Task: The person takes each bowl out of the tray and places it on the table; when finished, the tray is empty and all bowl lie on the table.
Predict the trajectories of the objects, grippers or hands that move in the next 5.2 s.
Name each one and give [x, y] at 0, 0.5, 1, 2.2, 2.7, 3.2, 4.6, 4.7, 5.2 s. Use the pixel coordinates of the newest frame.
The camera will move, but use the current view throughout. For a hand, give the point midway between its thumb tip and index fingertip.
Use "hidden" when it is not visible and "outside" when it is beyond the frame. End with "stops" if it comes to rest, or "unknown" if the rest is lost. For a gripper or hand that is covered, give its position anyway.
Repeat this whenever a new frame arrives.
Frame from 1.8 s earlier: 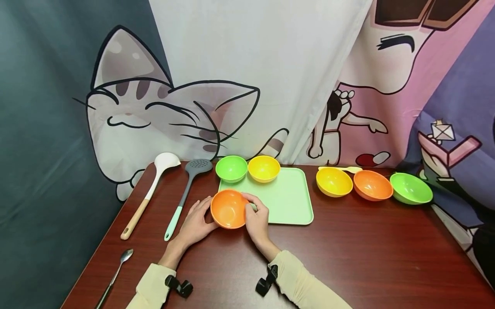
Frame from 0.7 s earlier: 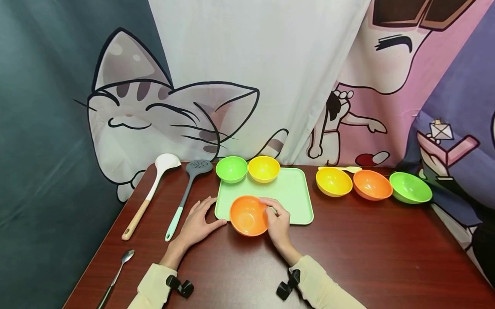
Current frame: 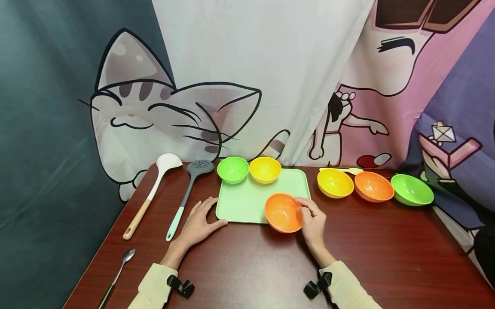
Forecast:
orange plastic bowl: [285, 213] [324, 213] [359, 218] [429, 224] stops
right hand: [299, 204] [341, 206] [380, 213] [459, 232] [465, 234] [471, 240] [402, 238] [396, 236] [358, 224]

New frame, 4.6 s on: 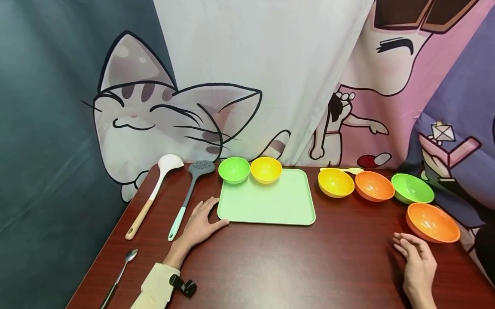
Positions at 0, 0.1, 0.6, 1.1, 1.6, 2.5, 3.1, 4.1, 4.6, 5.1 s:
yellow plastic bowl: [266, 170] [266, 170] [266, 170] [266, 170] [266, 170] [266, 170] [266, 170] [266, 178] [261, 184] [254, 194]
right hand: [403, 236] [397, 234] [359, 223] [330, 209] [313, 200] [291, 182] [279, 171] [281, 174] [274, 177] [266, 184]

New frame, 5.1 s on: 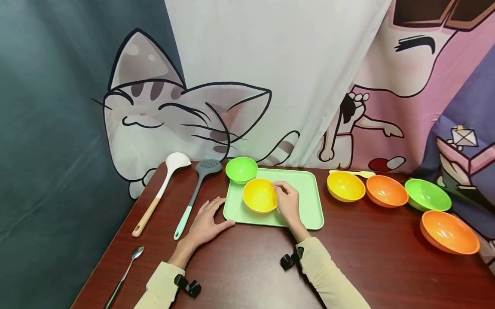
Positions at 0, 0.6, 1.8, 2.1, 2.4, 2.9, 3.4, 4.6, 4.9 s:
yellow plastic bowl: [261, 196] [265, 208] [327, 223] [352, 225] [368, 225] [388, 226] [400, 225] stops
right hand: [273, 186] [279, 198] [345, 214] [373, 220] [391, 225] [411, 232] [422, 235] [433, 246] [431, 249]

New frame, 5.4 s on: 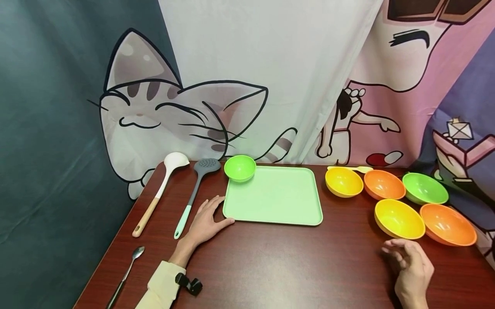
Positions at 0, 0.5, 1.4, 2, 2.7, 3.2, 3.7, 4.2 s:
green plastic bowl: [240, 168] [240, 168] [240, 168] [240, 168] [240, 168] [240, 168] [241, 174] [237, 185]
right hand: [403, 242] [367, 235] [316, 210] [288, 195] [264, 174] [247, 170] [252, 172] [249, 176]

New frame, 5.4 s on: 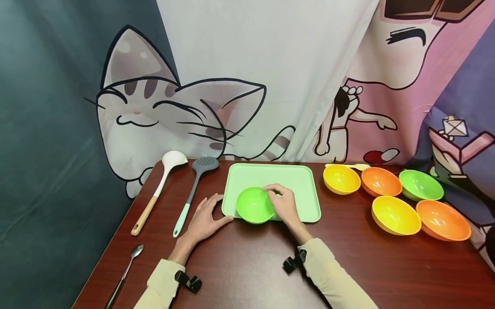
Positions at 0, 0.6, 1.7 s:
green plastic bowl: [255, 205] [295, 215] hidden
right hand: [266, 191] [309, 203] unknown

